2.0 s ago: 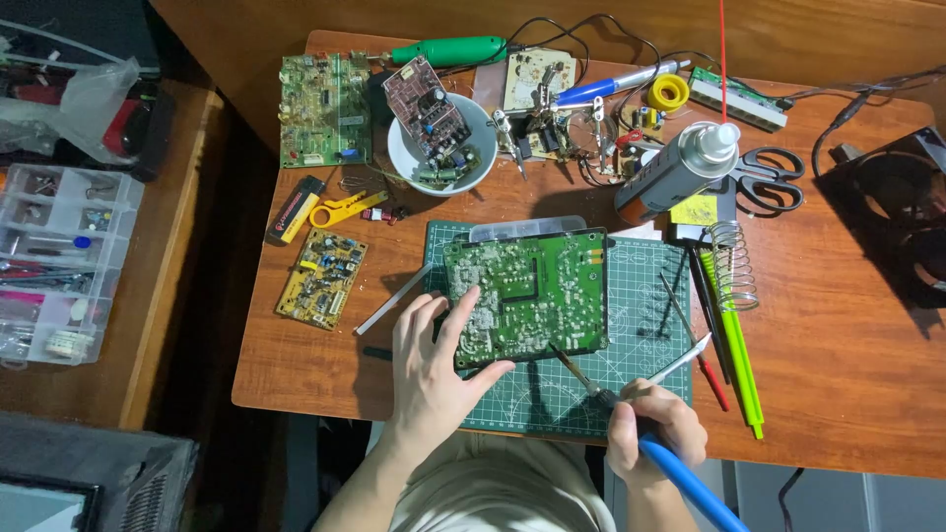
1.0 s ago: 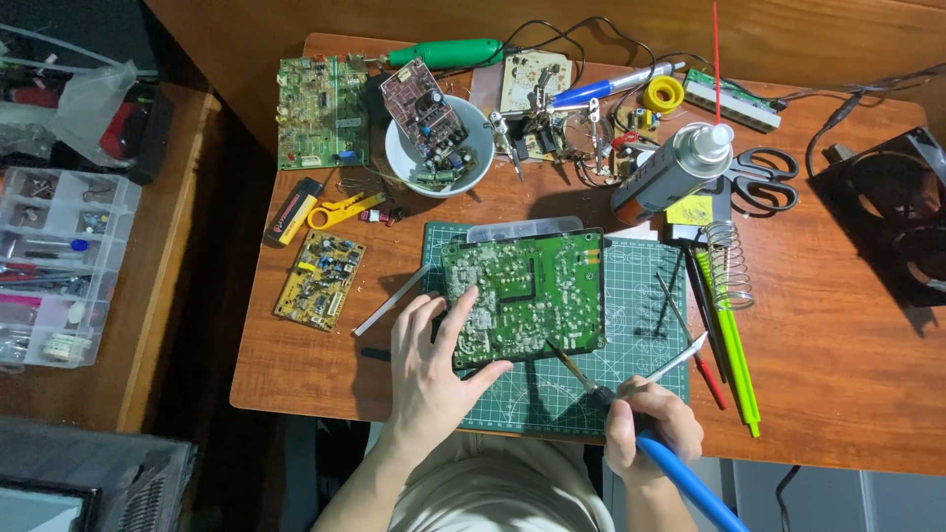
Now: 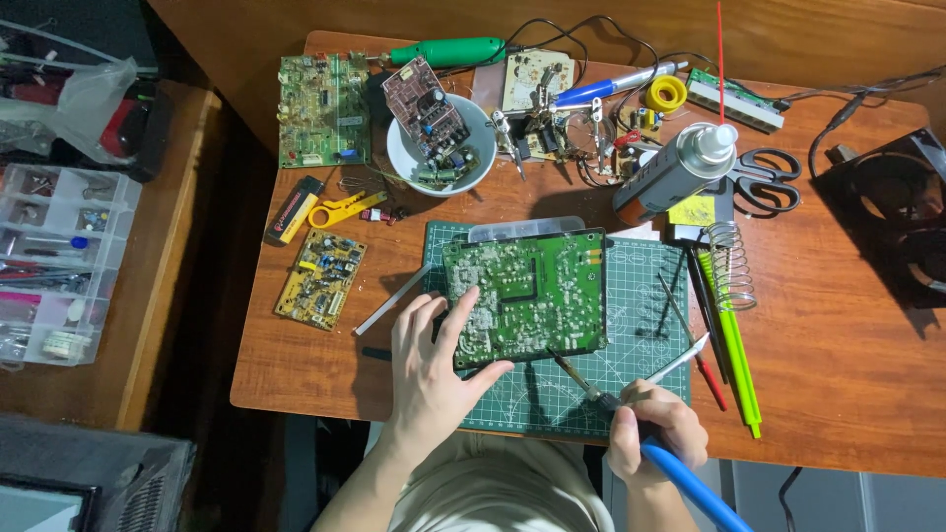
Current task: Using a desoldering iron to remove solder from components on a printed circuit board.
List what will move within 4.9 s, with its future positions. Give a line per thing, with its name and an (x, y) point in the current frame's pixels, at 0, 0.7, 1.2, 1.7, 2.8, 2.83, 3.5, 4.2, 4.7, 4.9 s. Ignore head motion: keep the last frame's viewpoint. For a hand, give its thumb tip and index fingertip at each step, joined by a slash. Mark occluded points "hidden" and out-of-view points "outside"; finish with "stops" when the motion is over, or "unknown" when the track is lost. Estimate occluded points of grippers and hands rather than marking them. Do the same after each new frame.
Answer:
right hand: (627, 406)/(632, 418) (623, 414)/(629, 426) (605, 411)/(615, 422) (613, 411)/(620, 424) (628, 410)/(631, 419) (628, 410)/(632, 419) (644, 404)/(645, 420) stops

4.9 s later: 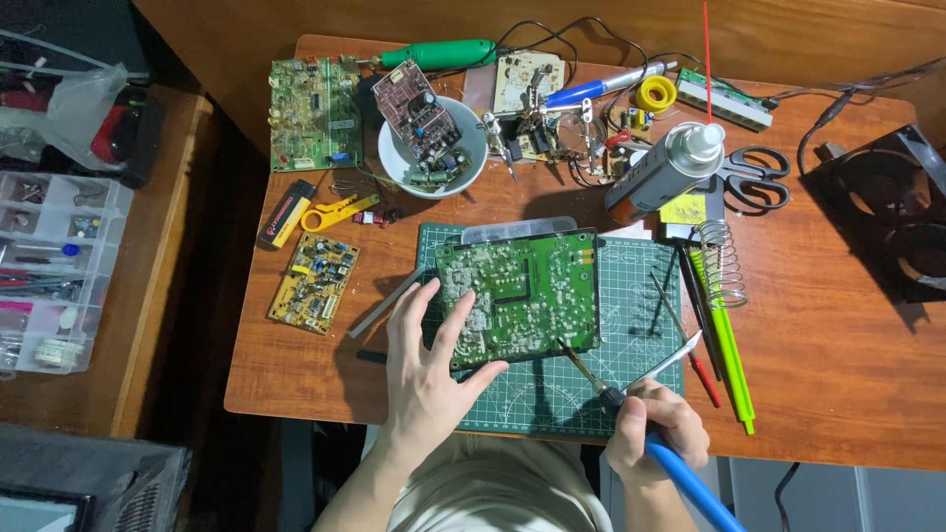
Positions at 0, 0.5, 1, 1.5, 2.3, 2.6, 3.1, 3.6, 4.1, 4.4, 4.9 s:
right hand: (635, 399)/(637, 422) (635, 398)/(636, 421) (634, 399)/(635, 419) (632, 398)/(635, 417) (634, 398)/(637, 417) (628, 399)/(631, 418) (631, 405)/(631, 425) (626, 402)/(629, 423) (639, 412)/(639, 412) (611, 403)/(649, 399) (629, 408)/(639, 422)

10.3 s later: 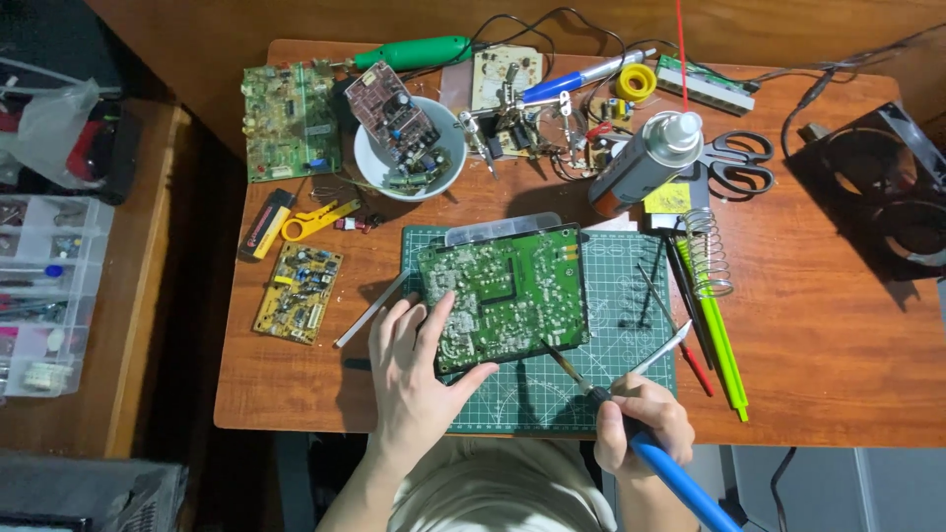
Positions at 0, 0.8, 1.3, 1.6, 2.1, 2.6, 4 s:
right hand: (612, 403)/(620, 411) (628, 389)/(634, 398) (624, 390)/(631, 398) (625, 389)/(633, 400) (622, 390)/(629, 399) (622, 391)/(633, 395) (610, 395)/(619, 403)

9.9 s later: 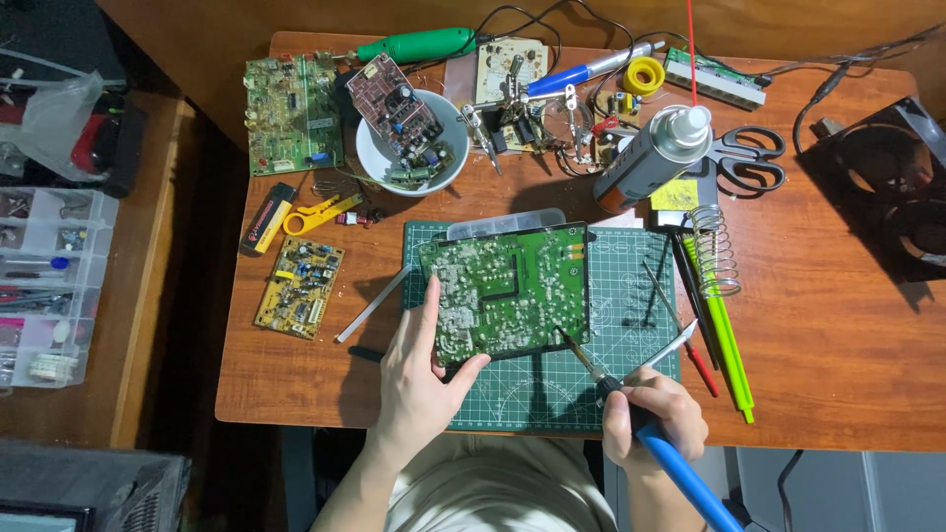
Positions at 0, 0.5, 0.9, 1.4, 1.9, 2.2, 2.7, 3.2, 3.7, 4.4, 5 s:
left hand: (485, 354)/(435, 280) (485, 354)/(435, 281) (485, 353)/(435, 281) (486, 353)/(436, 282) (486, 353)/(435, 282) (485, 354)/(440, 284) (484, 355)/(452, 290) stops

